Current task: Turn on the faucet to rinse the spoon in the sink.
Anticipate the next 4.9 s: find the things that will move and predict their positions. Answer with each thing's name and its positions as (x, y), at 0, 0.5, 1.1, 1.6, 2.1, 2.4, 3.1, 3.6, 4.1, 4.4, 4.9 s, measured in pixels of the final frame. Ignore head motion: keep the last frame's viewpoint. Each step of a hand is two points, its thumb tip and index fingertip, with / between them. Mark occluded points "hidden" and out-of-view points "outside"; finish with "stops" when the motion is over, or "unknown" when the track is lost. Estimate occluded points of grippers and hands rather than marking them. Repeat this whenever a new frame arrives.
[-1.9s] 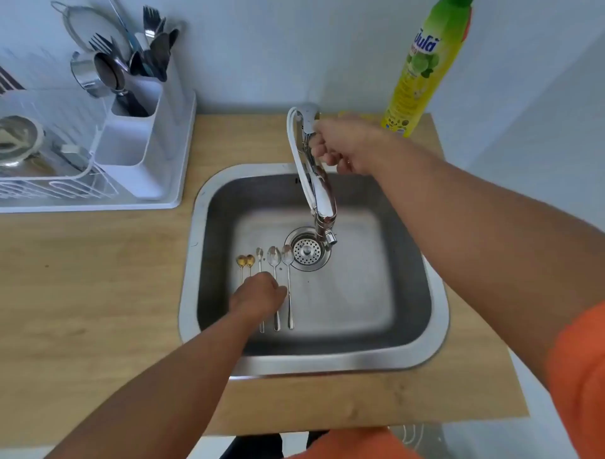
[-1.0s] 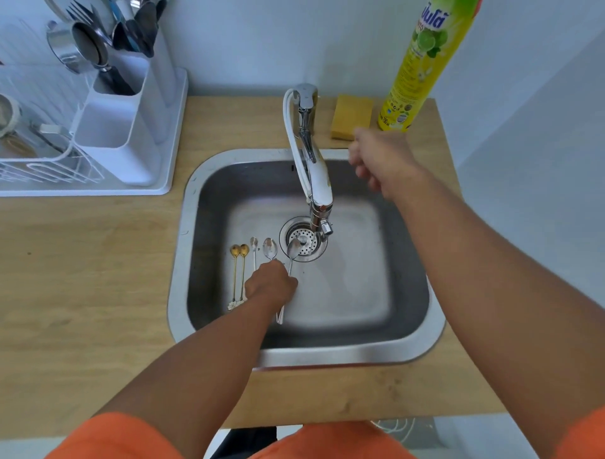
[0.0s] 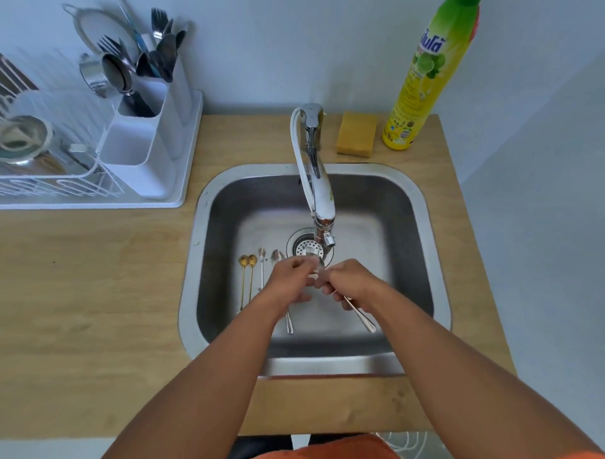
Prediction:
long silver spoon: (341, 295) (341, 292) (349, 285) (351, 286) (350, 289) (351, 290) (348, 289) (335, 288) (348, 287) (345, 287) (341, 292)
left hand: (314, 258)/(317, 264) (316, 256)/(326, 257) (324, 257)/(323, 260) (311, 252)/(332, 254) (309, 251)/(327, 246) (330, 256)/(327, 255) (318, 258)/(324, 254) (309, 238)/(317, 243) (309, 242)/(318, 252) (313, 255)/(323, 257) (304, 241)/(331, 247)
right hand: (321, 283)/(319, 289) (327, 270)/(324, 275) (331, 269)/(329, 276) (332, 270)/(329, 272) (333, 273)/(327, 276) (334, 268)/(327, 276) (334, 266)/(330, 274) (329, 276)/(326, 284) (345, 276)/(338, 282) (340, 276)/(334, 287) (335, 282)/(328, 290)

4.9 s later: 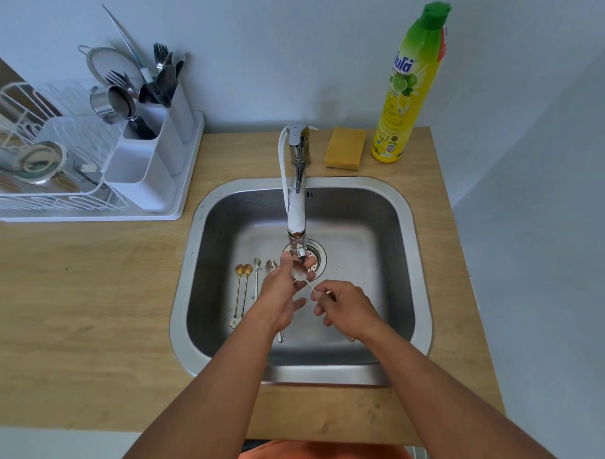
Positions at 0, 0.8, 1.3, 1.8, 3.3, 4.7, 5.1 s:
long silver spoon: (323, 302) (307, 286) (307, 288) (303, 282) (304, 275) (332, 303) (327, 303)
left hand: (290, 253)/(315, 258) (307, 258)/(318, 273) (303, 292)/(318, 301) (298, 279)/(315, 290) (302, 272)/(311, 285) (309, 272)/(318, 278) (297, 256)/(309, 263)
right hand: (319, 292)/(311, 300) (320, 267)/(319, 275) (307, 261)/(305, 264) (304, 267)/(302, 271) (307, 261)/(305, 264) (320, 286)/(325, 298) (317, 289)/(319, 297)

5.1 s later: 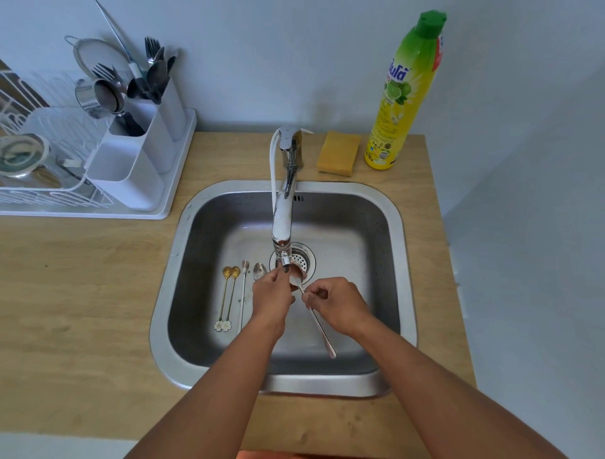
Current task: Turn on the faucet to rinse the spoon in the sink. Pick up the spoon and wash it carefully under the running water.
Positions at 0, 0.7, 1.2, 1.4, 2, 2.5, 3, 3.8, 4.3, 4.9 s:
long silver spoon: (312, 311) (327, 306) stops
long silver spoon: (262, 301) (262, 301) (262, 301) (262, 301) (262, 301) (262, 301) (262, 301) (262, 301) (262, 304) (294, 299)
left hand: (284, 261)/(297, 269) (289, 316)/(289, 317) (289, 317)/(289, 320) (288, 316)/(288, 319) (288, 317)/(288, 323) (290, 317)/(289, 322) (291, 316)/(290, 323) (262, 300)/(264, 308) (261, 289)/(253, 293) (289, 289)/(289, 297)
right hand: (304, 295)/(305, 304) (328, 289)/(325, 296) (326, 274)/(336, 279) (321, 197)/(316, 213) (295, 139)/(286, 158) (295, 140)/(286, 157) (293, 139)/(286, 156) (324, 193)/(316, 216) (313, 280)/(311, 296) (292, 298)/(295, 311)

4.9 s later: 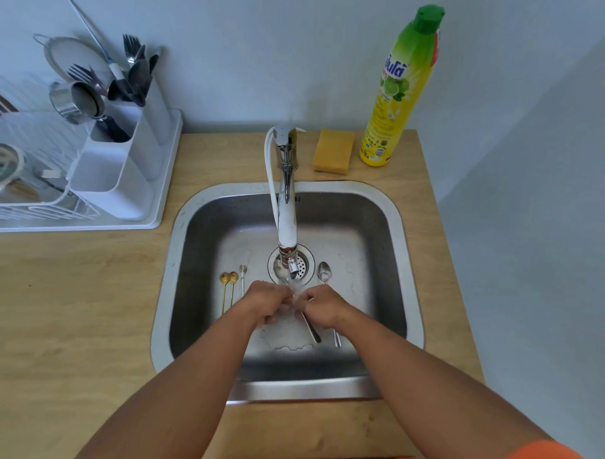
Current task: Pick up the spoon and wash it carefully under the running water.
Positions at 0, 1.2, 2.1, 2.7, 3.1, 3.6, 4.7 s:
long silver spoon: (297, 302) (319, 316) (320, 314) (322, 317) (318, 314) (314, 315) (310, 317)
left hand: (290, 292)/(291, 300) (282, 270)/(294, 280) (285, 275)/(305, 276) (305, 271)/(308, 279) (286, 268)/(300, 269) (282, 266)/(293, 271) (293, 275)/(299, 278)
right hand: (295, 301)/(299, 314) (304, 298)/(301, 306) (305, 296)/(300, 301) (307, 293)/(306, 302) (305, 292)/(302, 301) (300, 293)/(293, 300) (302, 295)/(296, 307)

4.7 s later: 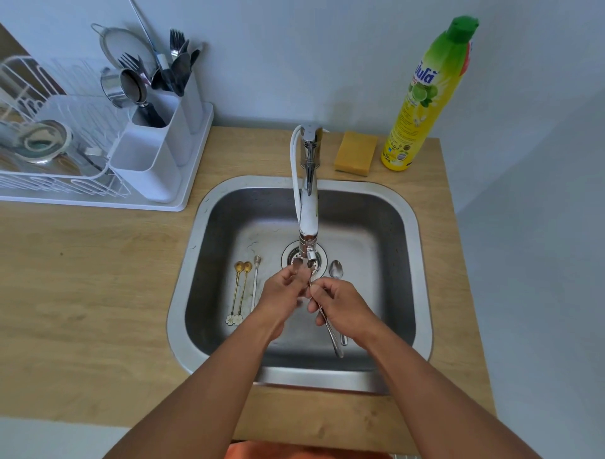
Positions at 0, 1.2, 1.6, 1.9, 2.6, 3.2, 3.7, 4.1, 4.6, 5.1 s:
long silver spoon: (320, 309) (303, 280) (301, 291) (306, 295) (338, 272) (352, 299) (350, 303) stops
thin small-headed silver utensil: (253, 296) (253, 296) (253, 296) (253, 296) (253, 296) (253, 296) (254, 296) (259, 303) (272, 302) (304, 307)
left hand: (307, 267)/(313, 272) (302, 287)/(311, 298) (305, 279)/(308, 291) (305, 292)/(314, 298) (289, 297)/(295, 303) (250, 286)/(254, 292) (257, 292)/(251, 298) (259, 297)/(257, 309) (272, 297)/(265, 297) (295, 300)/(294, 299)
right hand: (314, 288)/(307, 299) (312, 262)/(309, 264) (306, 273)/(302, 276) (304, 271)/(302, 274) (336, 262)/(336, 264) (355, 288)/(351, 292) (351, 295)/(353, 297) (346, 284)/(348, 283) (302, 285)/(298, 292) (302, 291)/(302, 298)

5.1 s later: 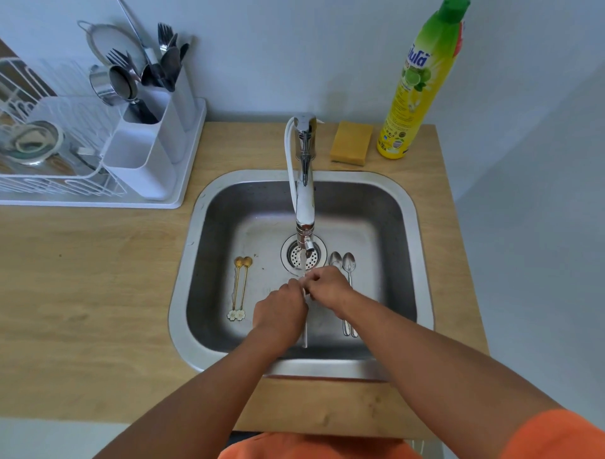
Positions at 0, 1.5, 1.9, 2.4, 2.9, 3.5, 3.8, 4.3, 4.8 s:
thin small-headed silver utensil: (304, 299) (330, 300) (329, 296) (329, 296) (321, 298) (320, 299) (319, 298) stops
left hand: (296, 292)/(294, 292) (300, 257)/(308, 261) (298, 253)/(305, 260) (306, 252)/(306, 262) (313, 266)/(311, 265) (303, 254)/(315, 262) (298, 247)/(314, 257) (314, 252)/(318, 264) (305, 256)/(317, 262)
right hand: (303, 283)/(303, 291) (317, 280)/(312, 287) (313, 278)/(310, 281) (311, 278)/(310, 284) (312, 284)/(309, 290) (309, 283)/(307, 291) (310, 281)/(307, 291) (316, 284)/(310, 292) (316, 281)/(308, 293)

